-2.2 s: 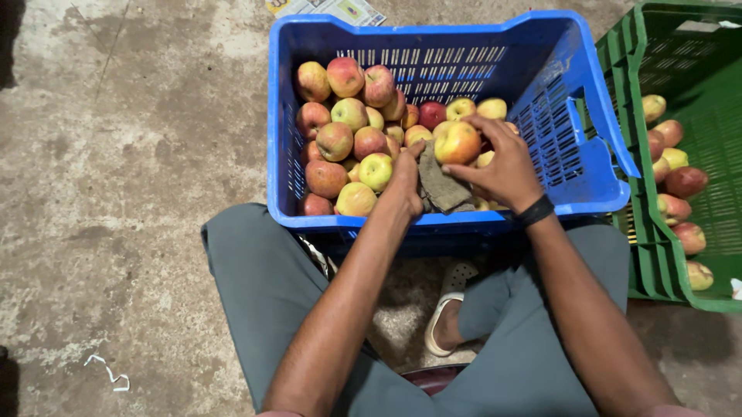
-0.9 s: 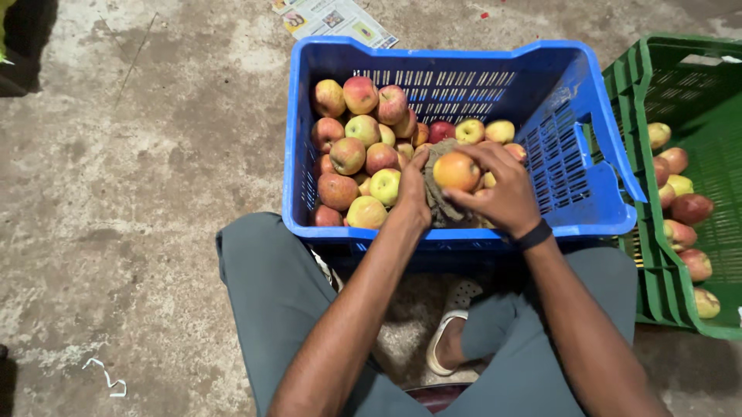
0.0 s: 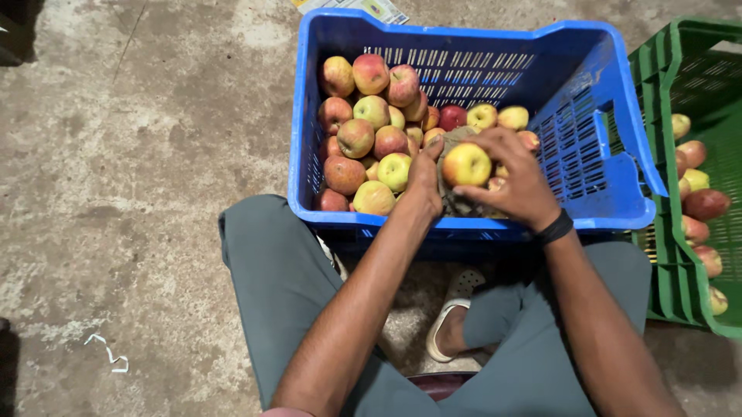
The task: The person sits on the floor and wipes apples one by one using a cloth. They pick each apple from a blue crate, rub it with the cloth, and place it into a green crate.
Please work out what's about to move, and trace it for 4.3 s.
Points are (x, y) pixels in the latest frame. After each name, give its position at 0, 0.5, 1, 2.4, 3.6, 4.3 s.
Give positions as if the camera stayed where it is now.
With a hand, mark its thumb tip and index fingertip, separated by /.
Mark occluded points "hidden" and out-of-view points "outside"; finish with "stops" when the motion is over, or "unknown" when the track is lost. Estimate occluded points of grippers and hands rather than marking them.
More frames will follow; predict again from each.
yellow-orange apple: (466, 167) (476, 150) (476, 163) (484, 154) (468, 152) (466, 182)
grey-brown cloth: (456, 185) (457, 179) (460, 181) (458, 179) (458, 189) (460, 160)
left hand: (440, 138)/(459, 137) (440, 136)/(456, 129) (446, 134)/(463, 133) (440, 138)/(466, 138) (442, 137)/(463, 134) (445, 140)/(472, 144)
right hand: (458, 187)/(470, 138) (464, 179)/(484, 134) (478, 180)/(490, 115) (466, 175)/(492, 130) (470, 185)/(466, 138) (462, 205)/(464, 154)

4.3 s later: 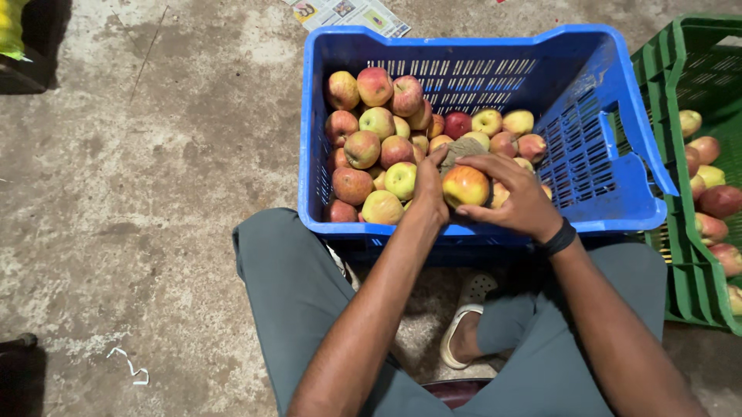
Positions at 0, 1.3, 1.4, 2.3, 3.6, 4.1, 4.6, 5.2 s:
yellow-orange apple: (466, 188) (484, 162) (485, 159) (480, 195) (482, 164) (472, 180) (490, 157) (485, 159)
grey-brown cloth: (461, 164) (471, 198) (471, 197) (470, 172) (466, 195) (461, 198) (470, 195) (469, 194)
left hand: (445, 146)/(473, 149) (461, 145)/(483, 151) (460, 146)/(483, 153) (458, 148)/(479, 157) (452, 148)/(477, 153) stops
right hand: (463, 211)/(462, 161) (481, 188)/(490, 131) (479, 189)/(489, 130) (480, 216)/(478, 168) (473, 189)/(487, 131) (466, 209)/(466, 156) (471, 182)/(490, 135) (473, 188)/(491, 134)

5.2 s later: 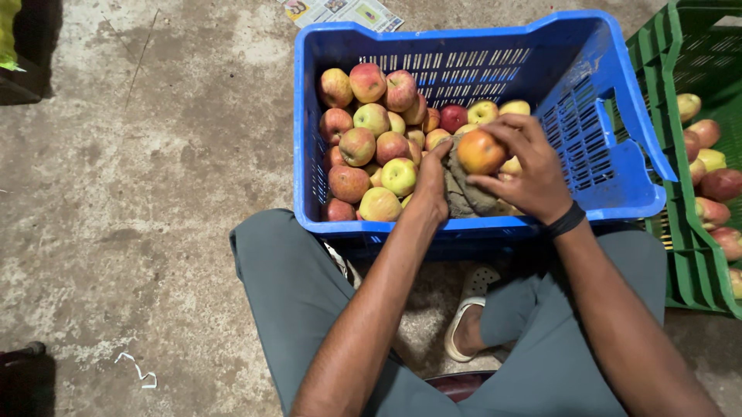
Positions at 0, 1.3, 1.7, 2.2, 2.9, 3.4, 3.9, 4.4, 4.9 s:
yellow-orange apple: (481, 152) (470, 166) (484, 162) (486, 161) (486, 166) (494, 168) (689, 97) (732, 133) (707, 122)
right hand: (469, 181)/(486, 126) (474, 194)/(477, 140) (475, 197)/(469, 134) (481, 195)/(477, 131) (472, 200)/(470, 140) (466, 201)/(475, 146) (641, 128)/(707, 95) (699, 147)/outside (498, 156)/(494, 133)

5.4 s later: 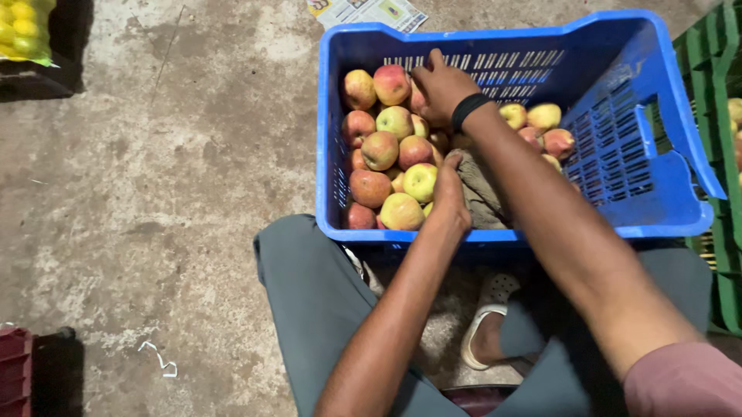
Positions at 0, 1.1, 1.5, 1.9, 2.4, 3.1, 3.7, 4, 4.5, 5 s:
pinkish-red apple: (422, 93) (508, 184) (514, 185) (503, 192) (508, 172) (507, 156) (510, 171) (505, 170) (494, 165) (496, 166)
grey-brown cloth: (480, 192) (484, 207) (483, 204) (481, 207) (487, 204) (491, 203) (492, 207) (497, 211) (498, 203) (499, 205)
left hand: (460, 155)/(477, 154) (467, 163)/(492, 163) (469, 162)/(492, 166) (466, 161)/(492, 165) (471, 161)/(498, 165) (474, 160)/(499, 164) (479, 151)/(504, 156) (493, 141)/(506, 146) (482, 138)/(499, 149) (484, 141)/(497, 146)
right hand: (422, 108)/(414, 73) (492, 208)/(511, 156) (503, 183)/(528, 143) (501, 213)/(510, 166) (499, 195)/(517, 145) (497, 187)/(521, 134) (506, 190)/(519, 141) (500, 207)/(520, 141) (632, 265)/(646, 256) (621, 373)/(639, 368)

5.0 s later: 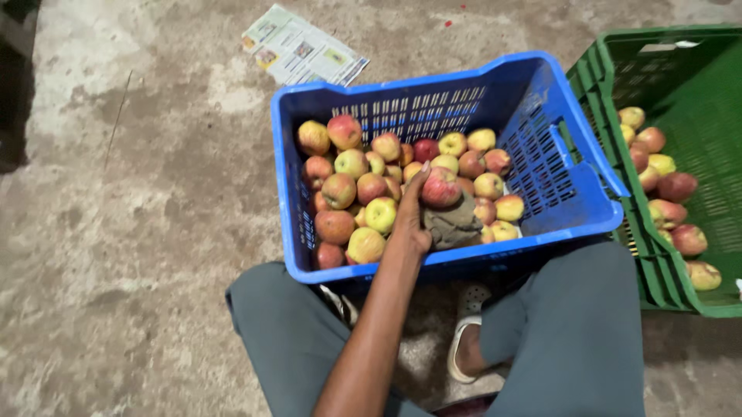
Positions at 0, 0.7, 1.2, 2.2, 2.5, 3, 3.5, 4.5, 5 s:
pinkish-red apple: (441, 188) (434, 190) (440, 191) (448, 179) (444, 195) (438, 193) (443, 212) (436, 192) (439, 183)
left hand: (426, 167)/(440, 170) (420, 169)/(434, 173) (428, 170)/(444, 176) (414, 179)/(437, 174) (413, 176)/(444, 179) (413, 178)/(441, 178) (412, 189)/(436, 183) (403, 184)/(422, 180) (401, 180)/(422, 175)
right hand: (581, 354)/(595, 347) (573, 365)/(594, 350) (558, 332)/(582, 308) (444, 200)/(451, 156) (446, 197)/(448, 168) (444, 199)/(444, 171) (449, 236)/(432, 191) (436, 198)/(440, 166) (443, 195)/(449, 166)

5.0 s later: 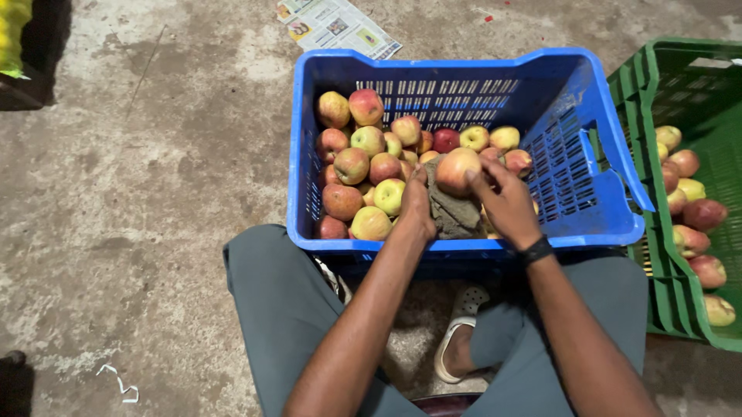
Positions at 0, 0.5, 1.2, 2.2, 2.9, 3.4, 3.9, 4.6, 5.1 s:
pinkish-red apple: (458, 171) (458, 194) (452, 199) (461, 171) (455, 176) (471, 161) (476, 165) (465, 176) (463, 181)
grey-brown cloth: (453, 208) (448, 210) (447, 223) (449, 207) (451, 213) (454, 202) (457, 203) (449, 203) (452, 211)
right hand: (460, 183)/(471, 156) (452, 216)/(462, 174) (452, 219)/(452, 175) (448, 198)/(466, 143) (449, 203)/(460, 153) (463, 188)/(483, 141) (461, 187)/(477, 141) (450, 197)/(460, 156) (456, 200)/(472, 144)

